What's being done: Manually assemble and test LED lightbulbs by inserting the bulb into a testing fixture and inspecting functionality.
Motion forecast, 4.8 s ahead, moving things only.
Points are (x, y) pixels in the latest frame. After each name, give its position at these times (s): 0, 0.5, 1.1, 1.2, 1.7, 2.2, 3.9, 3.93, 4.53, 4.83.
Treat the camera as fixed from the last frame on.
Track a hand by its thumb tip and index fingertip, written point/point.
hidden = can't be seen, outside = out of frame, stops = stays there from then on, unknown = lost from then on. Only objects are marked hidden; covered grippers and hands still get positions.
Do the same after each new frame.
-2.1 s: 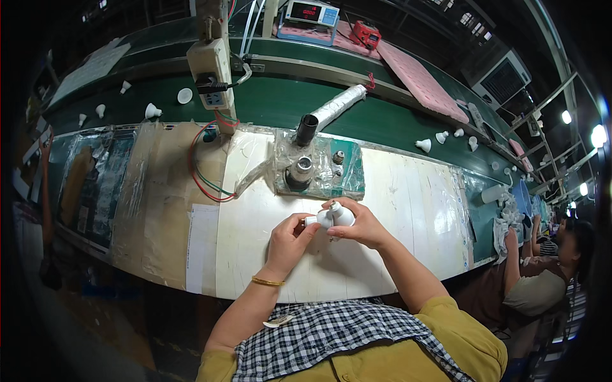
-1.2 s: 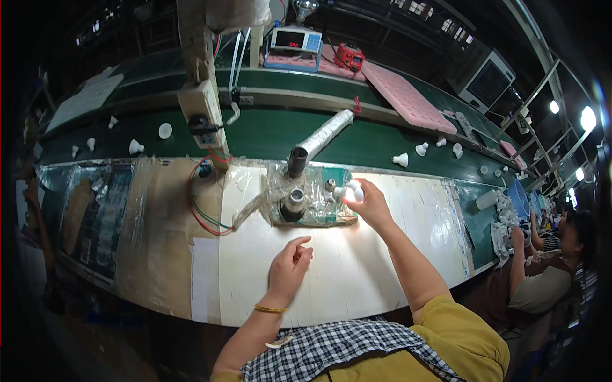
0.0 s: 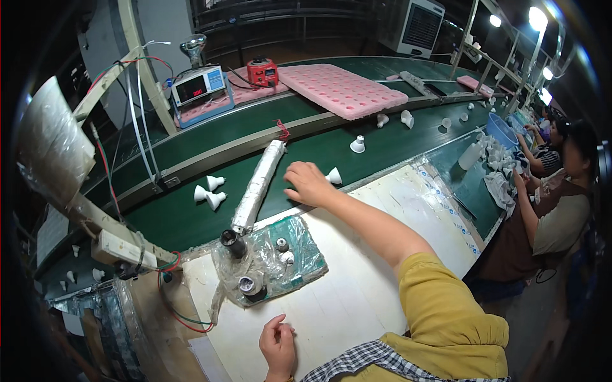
white LED bulb: (334, 176) (330, 252) (323, 335) (316, 352) (277, 355) (278, 336) (303, 260) (302, 259) (306, 260) (260, 214)
white LED bulb: (358, 144) (355, 145) (316, 320) (323, 314) (315, 318) (301, 253) hidden hidden hidden hidden
left hand: (285, 327)/(283, 319) (285, 326)/(282, 320) (296, 318)/(311, 302) (303, 327)/(314, 319) (266, 342)/(267, 321) (273, 318)/(282, 306) (287, 318)/(279, 301) (287, 317)/(279, 301) (287, 321)/(280, 306) (269, 319)/(268, 306)
right hand: (288, 192)/(288, 178) (343, 151)/(344, 150) (315, 293)/(307, 278) (322, 295)/(309, 281) (325, 307)/(312, 292) (304, 255)/(299, 231) (310, 256)/(297, 237) (310, 255)/(297, 236) (311, 257)/(299, 240) (263, 221)/(258, 198)

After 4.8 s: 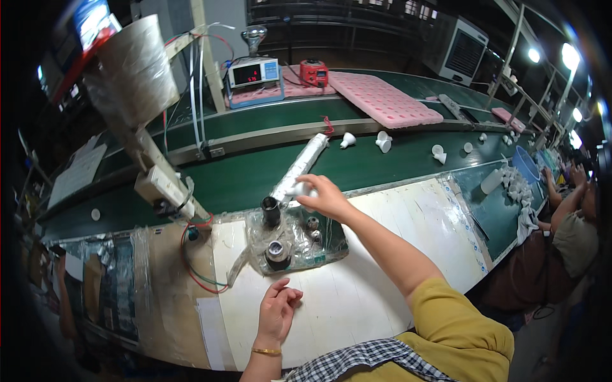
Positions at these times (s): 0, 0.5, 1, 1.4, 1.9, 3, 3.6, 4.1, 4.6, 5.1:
white LED bulb: (302, 190) (135, 217) stops
white LED bulb: (347, 139) (347, 139) (359, 140) (350, 187) (322, 304) (279, 337) (300, 307) (327, 253) (327, 239) (329, 236)
white LED bulb: (382, 138) (382, 138) (365, 151) (352, 162) (341, 282) (329, 234) (328, 234) hidden hidden hidden
left hand: (285, 292)/(286, 280) (265, 296)/(272, 285) (262, 295)/(268, 286) (266, 290)/(272, 279) (295, 275)/(315, 270) (291, 335)/(290, 320) (303, 300)/(294, 292) (276, 278)/(264, 258) (190, 272)/(179, 266) (189, 275)/(180, 270)
right hand: (299, 201)/(299, 180) (313, 156)/(310, 148) (352, 154)/(355, 142) (352, 173)/(348, 164) (330, 277)/(317, 261) (331, 234)/(328, 214) (323, 238)/(321, 220) (328, 251)/(325, 228) (335, 235)/(326, 218) (332, 236)/(326, 220)

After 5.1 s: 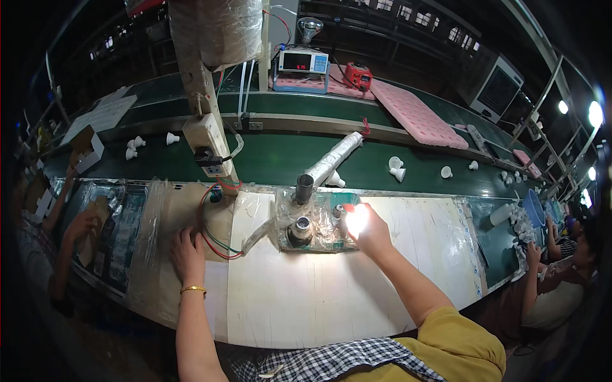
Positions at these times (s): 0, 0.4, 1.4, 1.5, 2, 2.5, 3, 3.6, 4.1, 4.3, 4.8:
white LED bulb: (356, 220) (312, 157) (189, 153) stops
white LED bulb: (335, 179) (338, 186) (351, 214) (353, 214) (361, 215) (262, 140) stops
white LED bulb: (398, 174) (398, 174) (398, 174) (398, 174) (398, 174) (351, 159) (353, 211) (361, 219) (322, 148) (268, 149) (268, 149)
white LED bulb: (395, 163) (395, 163) (395, 163) (395, 163) (395, 163) (395, 163) (395, 163) (395, 163) (358, 160) (346, 159) (354, 209)
right hand: (351, 225)/(348, 209) (312, 164)/(316, 157) (350, 220)/(355, 205) (350, 220)/(356, 205) (347, 222)/(356, 206) (343, 167)/(353, 152) (352, 222)/(357, 207) (348, 225)/(356, 216) (332, 165)/(332, 155) (347, 168)/(352, 160) (356, 214)/(359, 202)

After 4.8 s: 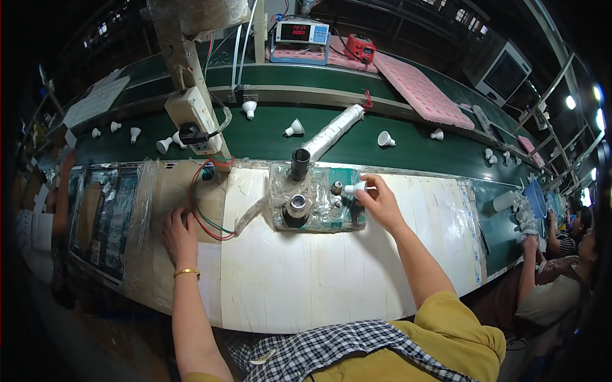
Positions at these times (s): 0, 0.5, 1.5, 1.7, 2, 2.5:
white LED bulb: (356, 190) (356, 206) (276, 106) stops
white LED bulb: (385, 139) (385, 139) (360, 143) (365, 163) (360, 198) (367, 202)
right hand: (358, 193)/(361, 180) (353, 211)/(348, 192) (361, 152)/(357, 142) (359, 173)/(362, 154) (351, 206)/(358, 186) (352, 207)/(356, 187)

